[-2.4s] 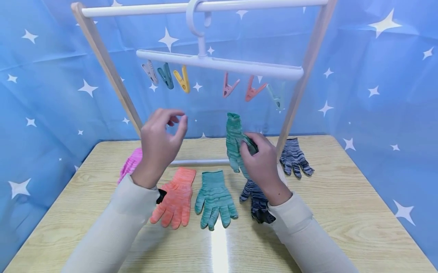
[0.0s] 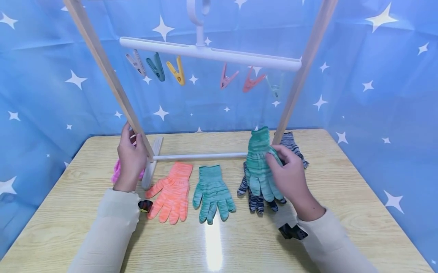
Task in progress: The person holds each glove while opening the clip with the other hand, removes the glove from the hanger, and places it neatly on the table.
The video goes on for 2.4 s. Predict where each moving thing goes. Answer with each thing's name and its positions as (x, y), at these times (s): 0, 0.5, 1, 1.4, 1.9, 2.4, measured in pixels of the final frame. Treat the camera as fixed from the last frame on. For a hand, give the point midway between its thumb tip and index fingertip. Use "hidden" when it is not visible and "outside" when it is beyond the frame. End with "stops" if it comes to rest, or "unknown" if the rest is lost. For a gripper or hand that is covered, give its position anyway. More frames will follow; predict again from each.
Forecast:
green knit glove: (261, 165) (293, 176) (310, 188) (311, 199) (312, 202) (311, 205)
right hand: (272, 149) (305, 163) (319, 174) (317, 183) (318, 187) (321, 196)

